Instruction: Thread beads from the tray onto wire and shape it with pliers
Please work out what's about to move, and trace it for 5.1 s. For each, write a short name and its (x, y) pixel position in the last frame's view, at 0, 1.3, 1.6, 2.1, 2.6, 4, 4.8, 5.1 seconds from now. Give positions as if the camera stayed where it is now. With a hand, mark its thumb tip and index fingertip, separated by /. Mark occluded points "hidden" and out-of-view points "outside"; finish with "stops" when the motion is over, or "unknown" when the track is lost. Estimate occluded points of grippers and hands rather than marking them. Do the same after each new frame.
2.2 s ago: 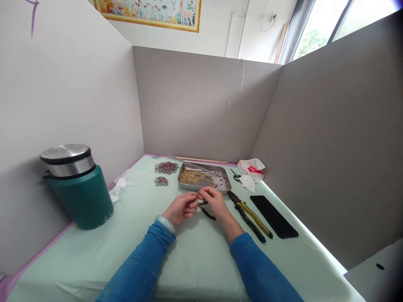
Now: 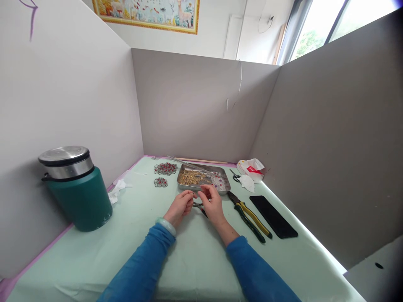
small black-handled pliers: (201, 207) (201, 207) (201, 207) (201, 207) (201, 207) (198, 205) (206, 197) (202, 195)
left hand: (196, 195)/(196, 198) (198, 203)/(198, 207) (199, 201)/(200, 205) (199, 197)/(197, 201) (199, 198)/(197, 201) (193, 192)/(194, 195) (190, 188)/(192, 193) (189, 188)/(191, 192)
right hand: (201, 192)/(199, 190) (201, 197)/(200, 200) (201, 194)/(200, 196) (201, 192)/(200, 197) (200, 194)/(199, 197) (199, 206)/(200, 206) (208, 189)/(201, 190) (200, 197)/(197, 198)

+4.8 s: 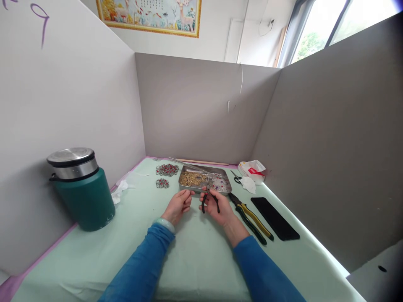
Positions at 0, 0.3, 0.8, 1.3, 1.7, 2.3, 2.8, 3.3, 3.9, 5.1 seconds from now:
small black-handled pliers: (207, 198) (204, 196) (198, 196) (197, 196) (196, 197) (196, 197) (195, 196) (194, 197) (196, 197) (198, 195)
right hand: (209, 190)/(202, 191) (201, 198)/(198, 199) (200, 199)/(197, 198) (199, 200)/(197, 201) (198, 200)/(195, 203) (197, 199)/(192, 202) (196, 199)/(192, 203) (195, 200)/(192, 207) (198, 199)/(194, 202) (198, 198)/(195, 202)

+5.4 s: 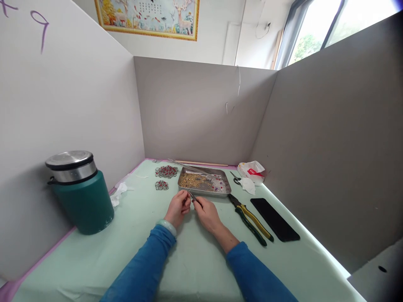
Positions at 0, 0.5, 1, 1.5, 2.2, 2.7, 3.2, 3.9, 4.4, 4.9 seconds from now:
left hand: (189, 191)/(189, 197) (188, 191)/(187, 198) (189, 191)/(187, 198) (190, 190)/(190, 196) (192, 193)/(189, 193) (194, 193)/(192, 194) (192, 193)/(194, 192) stops

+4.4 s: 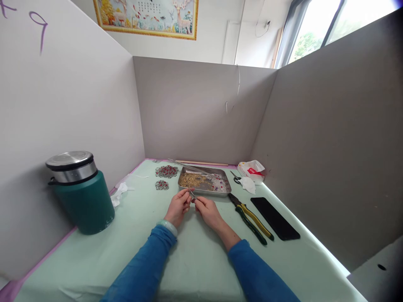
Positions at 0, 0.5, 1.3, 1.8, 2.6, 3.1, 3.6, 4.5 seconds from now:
right hand: (196, 201)/(198, 210) (196, 202)/(197, 210) (198, 201)/(194, 202) (198, 201)/(193, 202) (198, 200)/(194, 205) stops

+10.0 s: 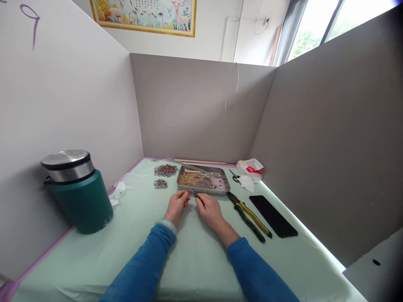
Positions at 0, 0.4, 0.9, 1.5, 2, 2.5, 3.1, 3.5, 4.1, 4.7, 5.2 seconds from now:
left hand: (191, 192)/(192, 193) (191, 192)/(190, 193) (190, 191)/(190, 193) (188, 191)/(189, 193) (189, 192)/(189, 193) (189, 192)/(190, 197) (189, 193)/(190, 196) (188, 194)/(190, 197) (187, 194)/(190, 198) (188, 197)/(191, 201) (188, 198)/(191, 203)

